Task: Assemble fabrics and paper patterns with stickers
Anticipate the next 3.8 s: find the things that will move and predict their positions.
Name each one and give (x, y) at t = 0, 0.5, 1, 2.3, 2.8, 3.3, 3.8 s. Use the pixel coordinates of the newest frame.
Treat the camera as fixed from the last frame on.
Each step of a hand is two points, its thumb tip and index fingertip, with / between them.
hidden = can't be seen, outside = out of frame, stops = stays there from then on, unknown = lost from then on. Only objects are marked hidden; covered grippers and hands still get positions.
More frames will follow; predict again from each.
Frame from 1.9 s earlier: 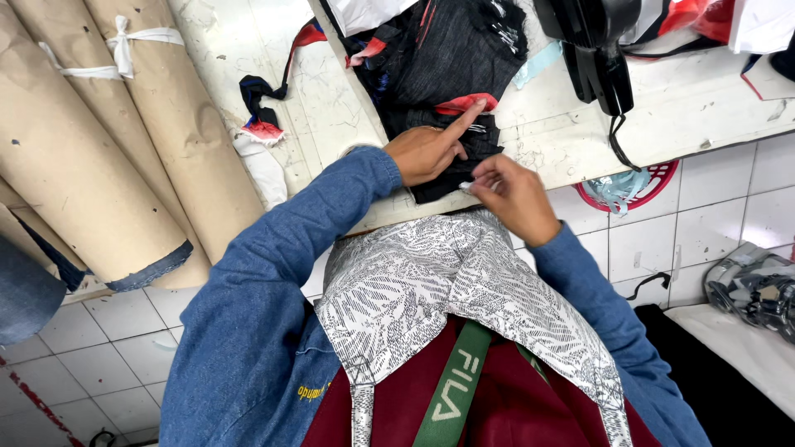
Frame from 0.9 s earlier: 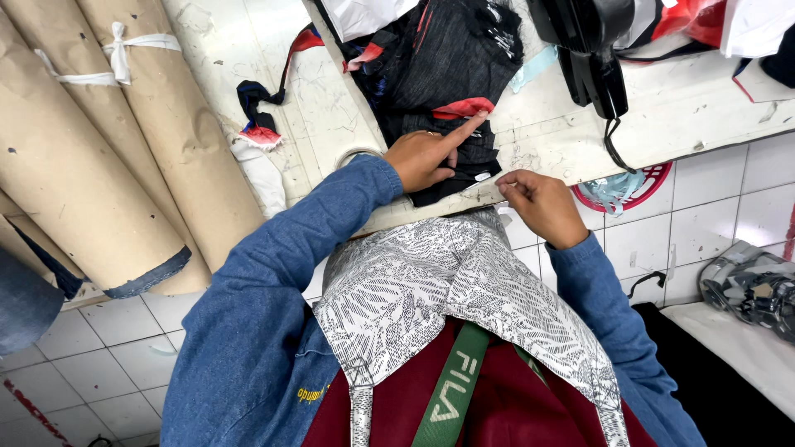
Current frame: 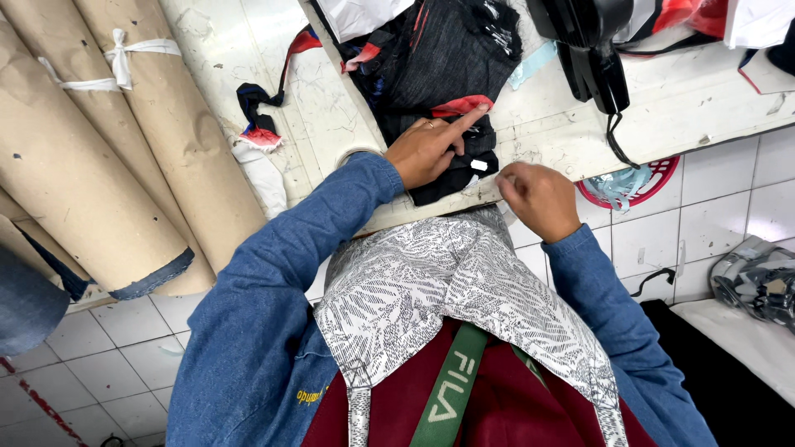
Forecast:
left hand: (449, 154)/(481, 107) (447, 185)/(488, 139) (446, 184)/(489, 143) (465, 169)/(474, 121) (461, 146)/(465, 102) stops
right hand: (499, 178)/(501, 175) (494, 173)/(491, 168) (485, 177)/(493, 184) (528, 148)/(545, 141) (498, 185)/(499, 186) (483, 174)/(489, 175) (483, 178)/(492, 178)

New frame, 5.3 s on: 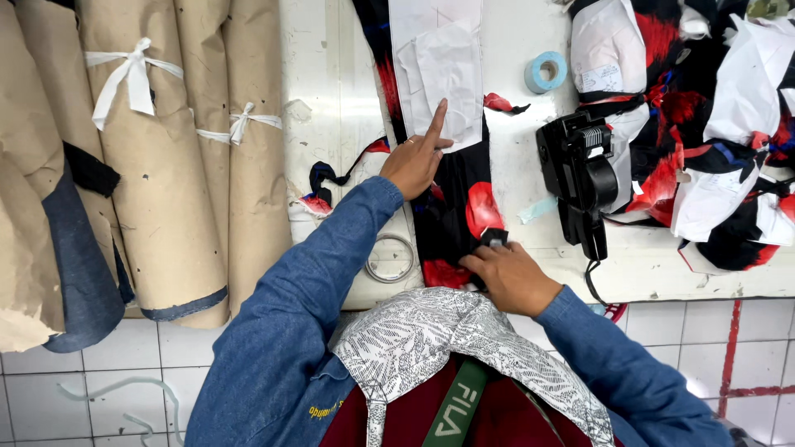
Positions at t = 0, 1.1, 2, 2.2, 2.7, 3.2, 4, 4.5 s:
black and red fabric stack with paper pattern: (445, 130) (446, 140) (447, 139) (446, 134) (438, 134) (442, 128) (434, 123) (437, 110)
left hand: (437, 155)/(444, 106) (439, 105)/(442, 57) (461, 227)/(480, 184) (456, 130)/(474, 86) (431, 124)/(446, 88) (425, 106)/(447, 76) (438, 159)/(448, 67) (430, 162)/(442, 75)
right hand: (483, 295)/(467, 266) (515, 123)/(494, 126) (478, 235)/(503, 207) (478, 236)/(495, 209) (451, 245)/(494, 220) (440, 250)/(461, 236) (462, 211)/(502, 176) (430, 130)/(435, 117)

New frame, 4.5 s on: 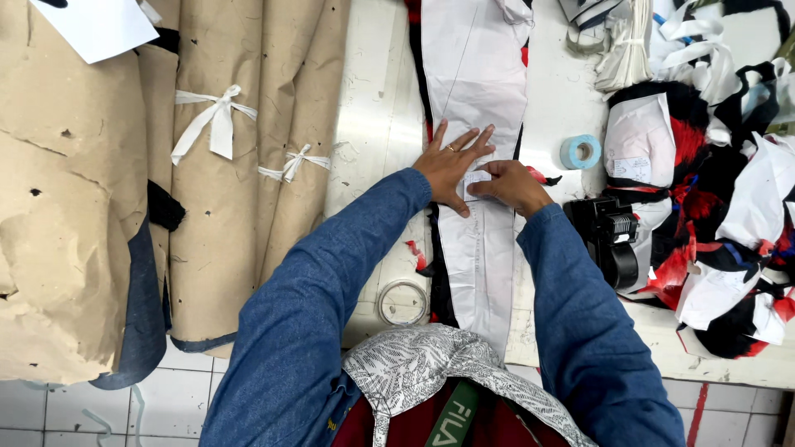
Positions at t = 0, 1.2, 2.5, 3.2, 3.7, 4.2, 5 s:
black and red fabric stack with paper pattern: (475, 161) (475, 161) (475, 161) (463, 179) (468, 177) (516, 122) (493, 81)
small white paper label: (477, 183) (474, 176) (525, 238) hidden hidden hidden hidden
left hand: (470, 222)/(494, 145) (461, 177)/(477, 115) (547, 227)/(557, 183) (484, 178)/(505, 160) (491, 165)/(517, 154) (491, 145)/(500, 136) (458, 108)/(458, 98)
right hand: (472, 191)/(477, 178) (463, 175)/(463, 174) (528, 219)/(521, 223) (474, 308)/(519, 286) (460, 313)/(483, 297) (561, 88)/(544, 85) (481, 115)/(492, 72)

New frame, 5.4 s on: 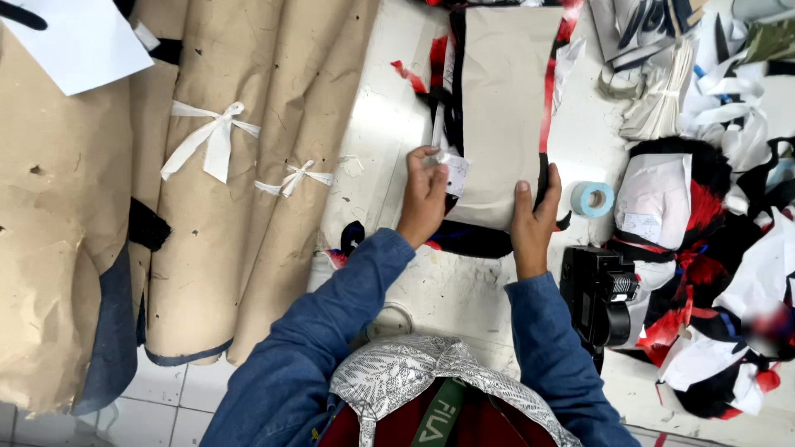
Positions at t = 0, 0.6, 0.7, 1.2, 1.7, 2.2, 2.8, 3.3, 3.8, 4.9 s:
black and red fabric stack with paper pattern: (501, 124) (491, 150) (493, 141) (470, 199) (458, 277) stops
small white paper label: (453, 173) (408, 270) (395, 270) (391, 272) (358, 286) (440, 328) (487, 330) (482, 347) (482, 339) (524, 363)
black and red fabric strip: (352, 236) (352, 236) (352, 236) (352, 236) (352, 236) (578, 306) (500, 293) (478, 303) (473, 297) (499, 314)
left hand: (441, 166)/(436, 149) (409, 263)/(415, 245) (399, 257)/(405, 240) (397, 239)/(397, 231) (352, 249)/(335, 213) (431, 293)/(422, 245) (470, 308)/(455, 255) (460, 311)/(444, 253) (463, 305)/(444, 248) (495, 325)/(482, 258)
right hand: (522, 184)/(555, 165) (481, 219)/(472, 188) (476, 209)/(469, 170) (477, 292)/(471, 254) (539, 290)/(541, 279) (678, 284)/(670, 290) (471, 302)/(479, 301) (473, 319)/(477, 319) (476, 317)/(477, 314) (493, 305)/(502, 297)

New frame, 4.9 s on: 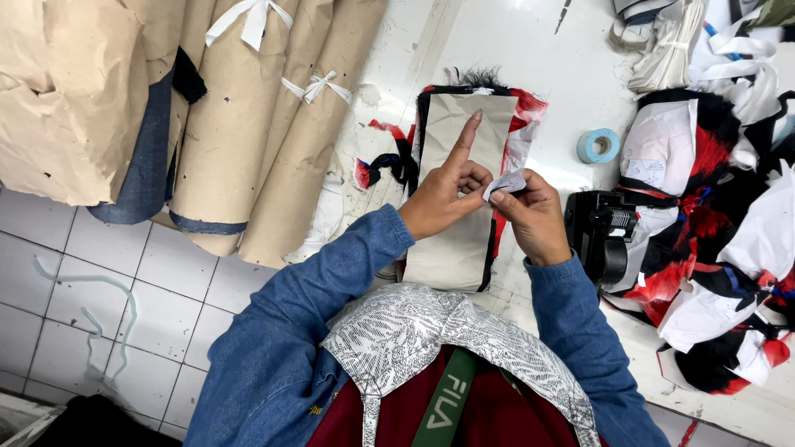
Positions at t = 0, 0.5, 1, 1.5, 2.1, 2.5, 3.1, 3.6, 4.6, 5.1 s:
small white paper label: (504, 185) (504, 195) (505, 184) (487, 176) (503, 188) (512, 192) (509, 199) stops
black and red fabric strip: (494, 211) (489, 219) (495, 212) (479, 196) (494, 209) (493, 155) (553, 192) (457, 216) (432, 197) (434, 181)
left hand: (486, 192)/(476, 115) (487, 204)/(484, 118) (487, 200)/(459, 125) (468, 192)/(449, 120) (484, 199)/(471, 120) (467, 117)/(462, 48) (347, 177)/(368, 137) (474, 183)/(488, 162) (466, 198)/(473, 182) (455, 176)/(487, 157)
right hand: (487, 193)/(497, 185) (481, 207)/(493, 193) (488, 196)/(513, 176) (480, 192)/(481, 187) (487, 203)/(503, 168) (525, 206)/(529, 185) (608, 181)/(590, 189) (467, 217)/(455, 210) (486, 191)/(484, 187) (474, 174)/(484, 176)

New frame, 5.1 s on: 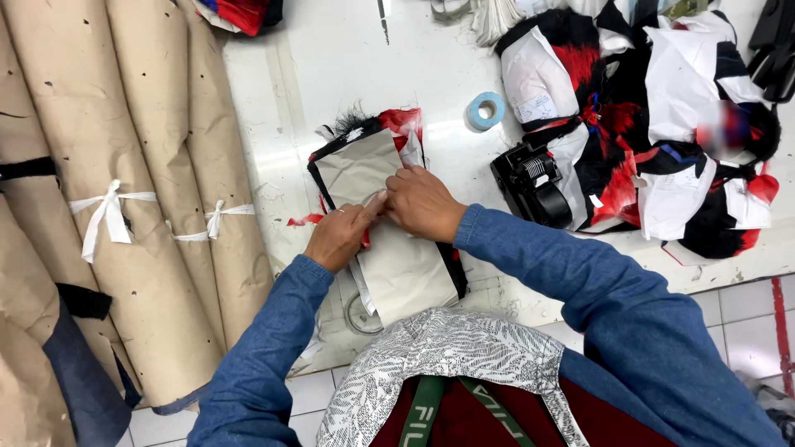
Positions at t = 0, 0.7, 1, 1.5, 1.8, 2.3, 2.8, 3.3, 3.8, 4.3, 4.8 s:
black and red fabric stack with paper pattern: (388, 221) (388, 221) (388, 221) (388, 221) (388, 221) (388, 221) (388, 221) (390, 222) (588, 214) outside outside
small white paper label: (400, 237) (400, 237) hidden hidden hidden (400, 224) (408, 220) (415, 216) (705, 250) outside outside
black and red fabric strip: (370, 223) (364, 226) (409, 239) (389, 197) (392, 212) (400, 230) (385, 233) (383, 224) (606, 251) outside outside
left hand: (368, 224)/(380, 195) (328, 209)/(298, 185) (379, 210)/(370, 189) (376, 215)/(352, 181) (389, 219)/(384, 186) (385, 232)/(380, 180) (378, 224)/(382, 203) (378, 254)/(333, 212) (615, 321)/(579, 238) outside (716, 230)/(717, 175)
right hand: (385, 210)/(395, 206) (391, 209)/(411, 223) (389, 239)/(394, 225) (390, 210)/(397, 228) (377, 226)/(387, 232) (396, 208)/(391, 204) (379, 212)/(386, 209) (401, 253)/(416, 217) (630, 272)/(655, 223) outside (752, 206)/(747, 200)

